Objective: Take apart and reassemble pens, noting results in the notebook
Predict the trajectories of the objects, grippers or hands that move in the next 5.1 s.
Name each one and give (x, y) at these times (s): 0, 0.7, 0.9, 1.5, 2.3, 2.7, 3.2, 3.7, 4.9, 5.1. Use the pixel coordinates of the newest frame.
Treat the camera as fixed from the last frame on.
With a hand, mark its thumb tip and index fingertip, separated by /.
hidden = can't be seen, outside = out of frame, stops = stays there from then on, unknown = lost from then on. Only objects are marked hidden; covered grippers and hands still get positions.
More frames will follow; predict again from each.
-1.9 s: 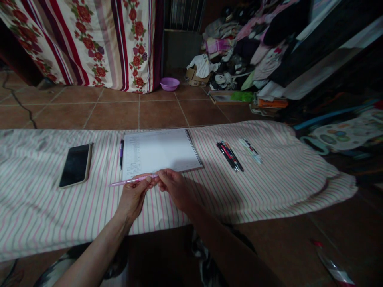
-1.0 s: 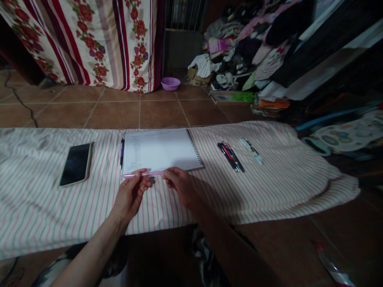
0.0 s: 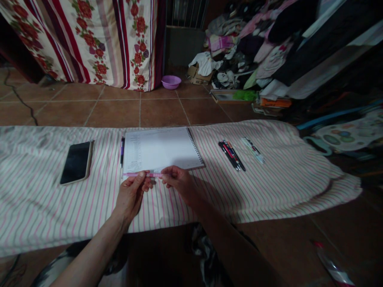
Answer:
pink pen upper barrel with clip: (135, 175) (135, 173) (136, 173) (136, 174) (136, 175) (136, 176) (136, 178) (134, 180) (130, 185) (129, 185)
pink pen lower barrel: (160, 175) (161, 173) (161, 173) (164, 174) (163, 175) (164, 175) (166, 177) (167, 178) (172, 181) (173, 181)
left hand: (146, 172)/(149, 173) (144, 171)/(146, 172) (144, 171)/(146, 173) (143, 172)/(146, 172) (144, 174)/(147, 173) (145, 174)/(147, 173) (144, 176)/(146, 175) (141, 180)/(143, 179) (139, 183)/(141, 183) (138, 183)/(140, 183)
right hand: (161, 176)/(162, 174) (163, 174)/(163, 175) (163, 174)/(163, 176) (162, 179)/(162, 175) (160, 179)/(160, 174) (160, 178)/(160, 176) (161, 179)/(162, 178) (161, 181)/(162, 180) (163, 183)/(164, 182) (165, 183)/(166, 183)

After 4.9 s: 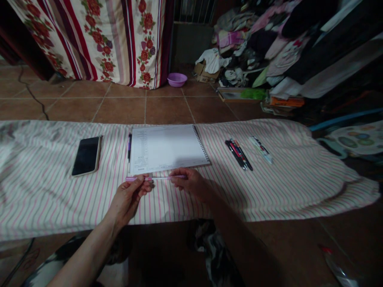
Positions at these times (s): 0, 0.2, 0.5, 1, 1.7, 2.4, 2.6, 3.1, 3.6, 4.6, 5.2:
pink pen upper barrel with clip: (138, 179) (137, 179) (136, 179) (136, 179) (135, 180) (131, 182) (131, 182) (127, 182) (128, 182) (122, 179) (122, 175)
pink pen lower barrel: (178, 177) (179, 177) (182, 177) (186, 177) (188, 177) (188, 176) (187, 177) (187, 178) (188, 178) stops
white pen ink refill: (160, 178) (161, 179) (164, 179) (167, 179) stops
left hand: (146, 178)/(148, 177) (146, 178)/(147, 178) (145, 178)/(146, 179) (145, 179)/(146, 179) (141, 179)/(145, 181) (138, 183)/(143, 184) (140, 183)/(142, 183) (140, 182)/(140, 183) (141, 183)/(137, 181) (135, 180)/(133, 184) (134, 176)/(131, 179)
right hand: (170, 179)/(170, 178) (171, 179)/(172, 179) (175, 179)/(175, 178) (179, 179)/(179, 179) (182, 178)/(182, 179) (181, 179)/(182, 179) (181, 180)/(182, 180) (182, 181)/(182, 179) (184, 182)/(182, 179) (185, 182)/(186, 183) (185, 181)/(187, 183)

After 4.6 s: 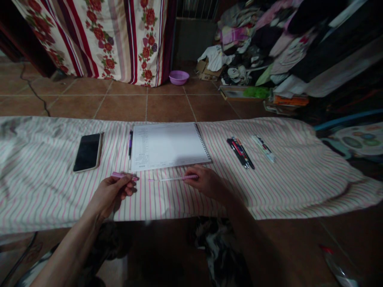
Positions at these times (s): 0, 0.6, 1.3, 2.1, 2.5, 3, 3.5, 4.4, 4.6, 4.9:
pink pen upper barrel with clip: (123, 175) (124, 171) (131, 176) (134, 176) stops
pink pen lower barrel: (190, 177) (191, 176) (191, 175) (192, 175) (183, 176) (177, 169) stops
left hand: (136, 176)/(134, 181) (135, 173)/(132, 176) (139, 176)/(135, 187) (150, 176)/(150, 176) (173, 180)/(176, 174) (169, 176)/(172, 171) stops
right hand: (186, 179)/(187, 180) (186, 179)/(188, 181) (186, 177)/(187, 179) (185, 176)/(184, 178) (178, 178)/(176, 178) (181, 172)/(180, 167) (182, 168)/(182, 168) (182, 171)/(180, 168) stops

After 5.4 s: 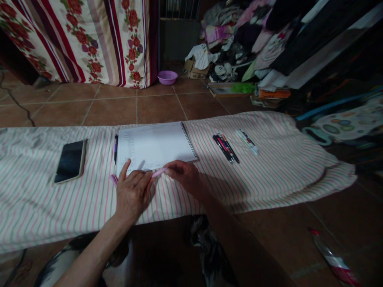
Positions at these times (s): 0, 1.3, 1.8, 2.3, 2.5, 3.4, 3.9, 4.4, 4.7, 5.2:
pink pen lower barrel: (160, 172) (160, 173) (164, 173) (166, 173) (169, 171) (174, 169) (174, 173) (174, 173) (175, 173) (178, 172)
left hand: (154, 177)/(155, 175) (154, 178)/(157, 175) (158, 179)/(159, 175) (160, 181)/(162, 173) (157, 181)/(159, 173) (156, 183)/(159, 179) (159, 184)/(161, 181) stops
right hand: (166, 171)/(163, 169) (166, 172)/(163, 170) (166, 173)/(167, 170) (168, 173)/(168, 170) (170, 171)/(171, 170) (176, 169)/(176, 167) (173, 176)/(173, 173) (173, 176)/(172, 174) (175, 174)/(174, 172) (177, 173)/(176, 172)

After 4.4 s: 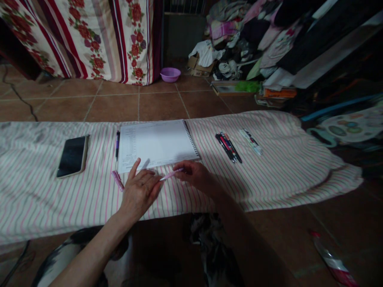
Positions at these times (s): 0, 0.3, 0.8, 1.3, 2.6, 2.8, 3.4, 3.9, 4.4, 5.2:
pink pen lower barrel: (176, 171) (177, 171) (179, 170) (181, 169) (181, 169) (182, 171) (182, 171) (183, 172) (184, 172) (175, 169)
white pen ink refill: (161, 179) (161, 179) (161, 179) (161, 179) (160, 180) (159, 182) (157, 184) (156, 184) (156, 184) (153, 183)
left hand: (162, 181)/(164, 178) (161, 181)/(163, 178) (161, 181)/(163, 179) (160, 182)/(163, 179) (158, 184)/(161, 181) (158, 186)/(161, 182) (155, 187)/(159, 184) (154, 188)/(157, 184) (155, 186)/(159, 183) (151, 187)/(155, 183)
right hand: (175, 174)/(173, 171) (176, 172)/(175, 170) (179, 171)/(178, 169) (181, 170)/(180, 169) (183, 170)/(182, 168) (183, 172)/(182, 169) (184, 173)/(182, 171) (185, 173)/(183, 171) (185, 172)/(184, 169) (167, 178)/(163, 174)

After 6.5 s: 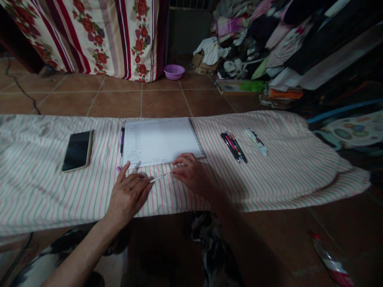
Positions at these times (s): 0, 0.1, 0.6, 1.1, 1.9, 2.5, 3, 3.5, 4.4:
white pen ink refill: (154, 180) (154, 180) (150, 177) (149, 176) (154, 175) (156, 175) (157, 175) (163, 175) hidden
left hand: (151, 184)/(155, 180) (151, 184)/(155, 180) (147, 181)/(149, 179) (145, 179)/(147, 177) (151, 179)/(154, 177) (154, 179)/(156, 177) (154, 178)/(158, 176) (160, 180)/(163, 178) (168, 187)/(168, 183)
right hand: (173, 175)/(171, 175) (172, 175)/(171, 175) (170, 176)/(170, 176) (170, 176)/(170, 176) (172, 176)/(170, 175) (172, 174)/(171, 176) (173, 174)/(171, 173) (174, 176)/(171, 167) (177, 184)/(177, 178)

